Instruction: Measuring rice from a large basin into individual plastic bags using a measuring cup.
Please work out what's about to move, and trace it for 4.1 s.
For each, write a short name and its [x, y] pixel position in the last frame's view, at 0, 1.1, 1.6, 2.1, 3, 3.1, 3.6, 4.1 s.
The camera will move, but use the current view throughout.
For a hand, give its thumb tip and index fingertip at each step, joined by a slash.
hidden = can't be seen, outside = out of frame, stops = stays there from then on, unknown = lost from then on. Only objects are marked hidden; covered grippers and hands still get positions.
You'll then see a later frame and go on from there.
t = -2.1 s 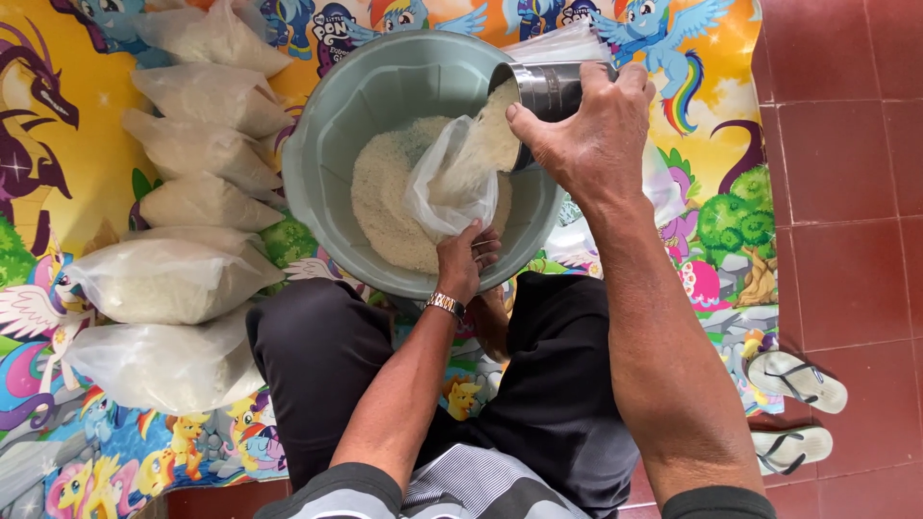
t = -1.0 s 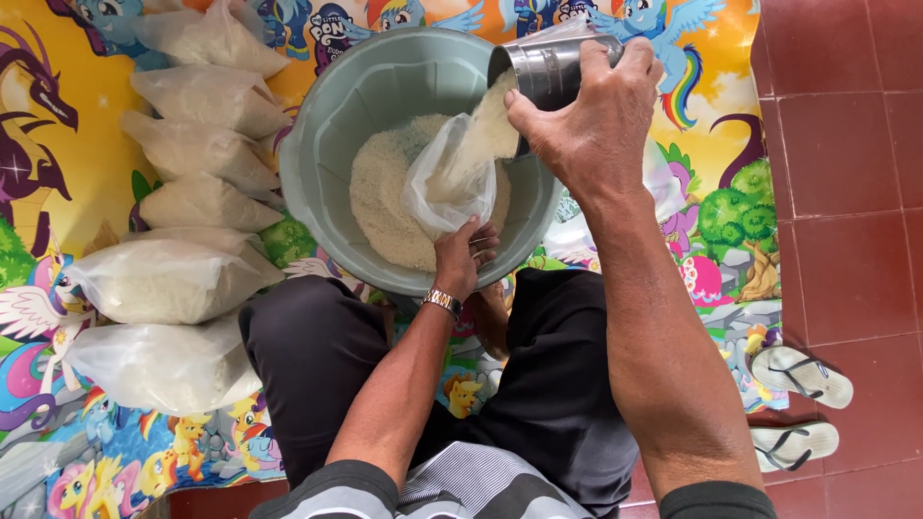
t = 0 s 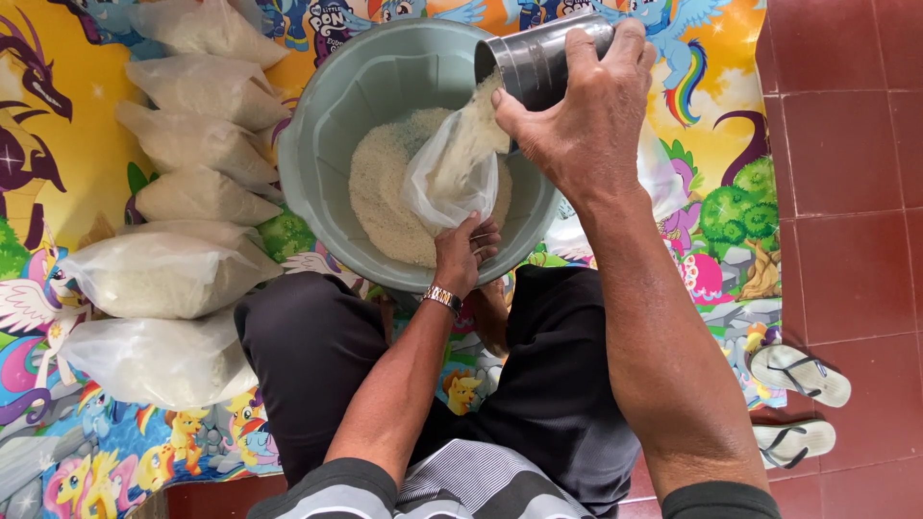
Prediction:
right hand: [501, 91]/[565, 45] [507, 87]/[571, 34] [493, 98]/[550, 39] [489, 94]/[544, 14] [501, 83]/outside [501, 83]/outside [501, 81]/[550, 3] [495, 86]/[541, 26]

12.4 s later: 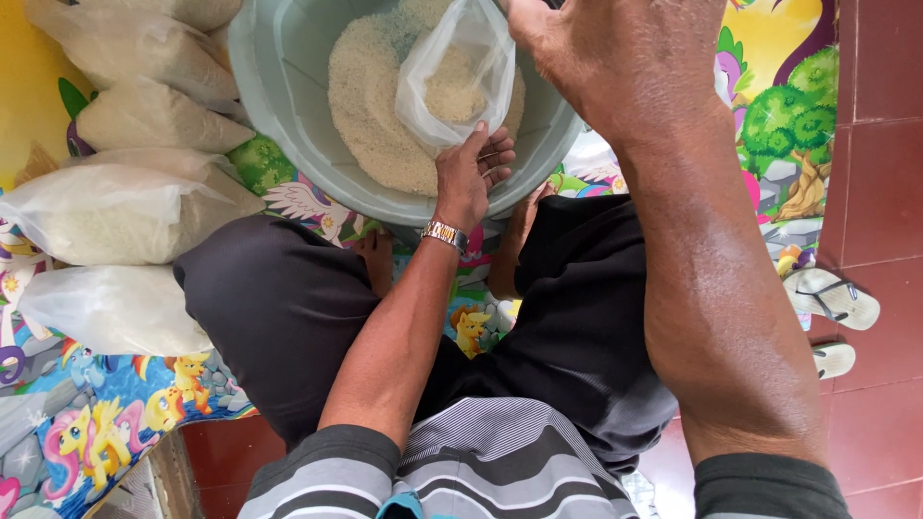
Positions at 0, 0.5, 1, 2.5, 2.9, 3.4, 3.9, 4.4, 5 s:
metal measuring cup: hidden hidden outside hidden outside outside [384, 75] [274, 71] [262, 54]
open clear plastic bag of rice: [456, 79] [456, 81] [449, 83] [444, 16] [391, 12] [412, 14] outside stops
left hand: [479, 125]/[499, 134] [482, 126]/[502, 133] [466, 142]/[473, 139] outside outside outside [318, 64]/[330, 86] [231, 76]/[227, 88] [222, 65]/[221, 72]

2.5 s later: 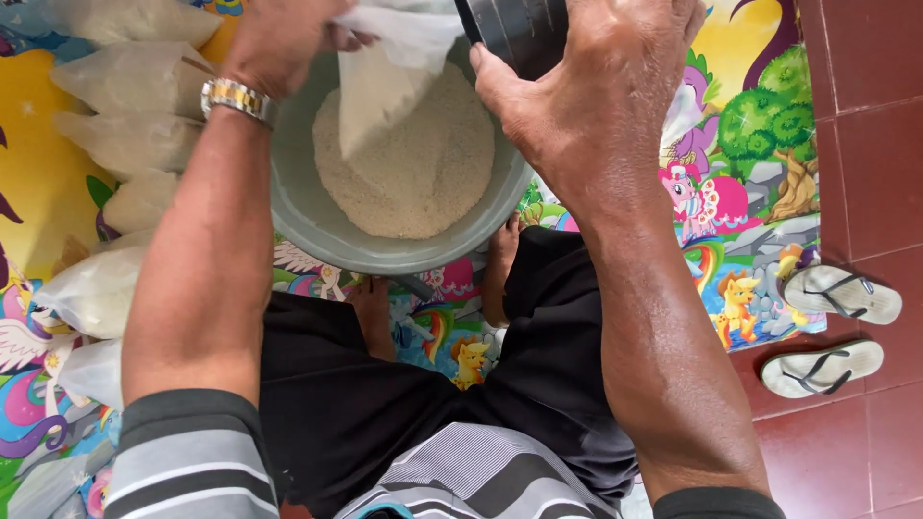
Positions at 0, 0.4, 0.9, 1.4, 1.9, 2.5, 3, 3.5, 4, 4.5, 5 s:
metal measuring cup: hidden [516, 22] [432, 72] [266, 192] [205, 148] [189, 111] [192, 114] [194, 137] [199, 137] [303, 148] [304, 146]
open clear plastic bag of rice: [389, 72] [352, 68] [352, 80] [315, 62] stops
left hand: [348, 0]/[354, 3] [281, 35]/[279, 32] [296, 56]/[316, 68] [250, 154]/[267, 170] [192, 162]/[194, 171] [187, 151]/[190, 155] [192, 149]/[200, 163] [195, 160]/[193, 172] [198, 176]/[207, 195] [291, 168]/[301, 181] [302, 170]/[312, 181]

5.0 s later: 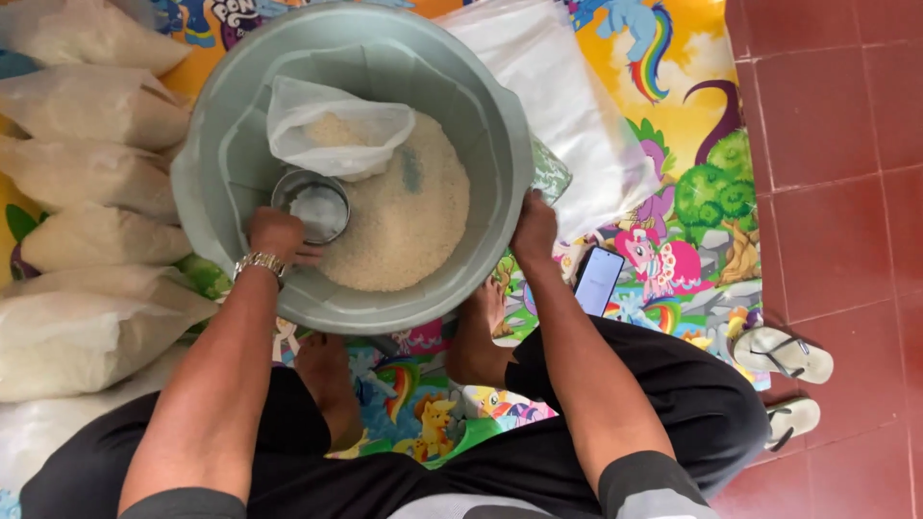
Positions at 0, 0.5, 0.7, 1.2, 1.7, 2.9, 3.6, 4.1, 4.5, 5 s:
green and white mottled mug: [547, 173] [551, 177] [559, 172] [593, 147] [433, 184] [395, 247] [398, 221] [411, 217] [428, 173] [402, 213]
left hand: [302, 223]/[311, 233] [307, 223]/[312, 228] [327, 249]/[325, 252] [359, 253]/[357, 259] [378, 249]/[372, 253] [360, 214]/[372, 231] [366, 228]/[374, 218] [382, 233]/[385, 205] [377, 246]/[381, 249] [382, 249]/[379, 257]
right hand: [518, 203]/[522, 206] [497, 211]/[512, 196] [517, 203]/[529, 199] [614, 152]/[626, 210] [441, 227]/[446, 227] [402, 227]/[429, 240] [441, 204]/[467, 215] [435, 215]/[452, 215] [449, 209]/[453, 221] [410, 249]/[411, 266]

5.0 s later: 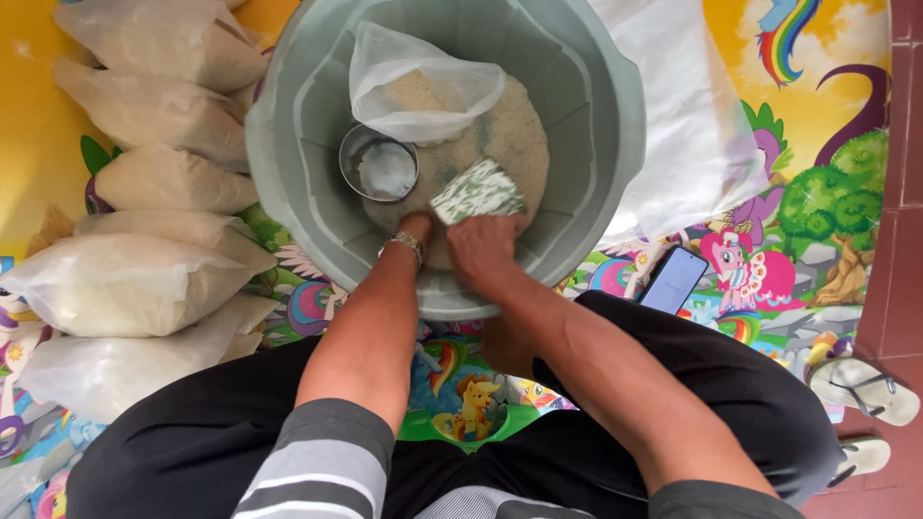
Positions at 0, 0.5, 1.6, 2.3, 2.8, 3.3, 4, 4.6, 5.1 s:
metal measuring cup: [379, 163] [379, 163] [450, 206] [469, 285] stops
green and white mottled mug: [477, 196] [471, 210] [560, 176] [593, 194] [582, 194] [600, 186] [565, 194] [564, 190] [571, 183]
left hand: [430, 219]/[425, 227] [480, 196]/[459, 199] [451, 231]/[448, 233] [392, 205]/[380, 202] [317, 194]/[304, 183] [318, 203]/[298, 210] [316, 195]/[291, 208] [298, 209]/[279, 229] [297, 202]/[278, 234]
right hand: [469, 230]/[469, 247] [492, 214]/[514, 222] [614, 178]/[613, 216] [638, 181]/[666, 238] [632, 179]/[660, 218] [642, 162]/[673, 214] [601, 151]/[645, 203] [595, 143]/[639, 185] [591, 158]/[642, 174]

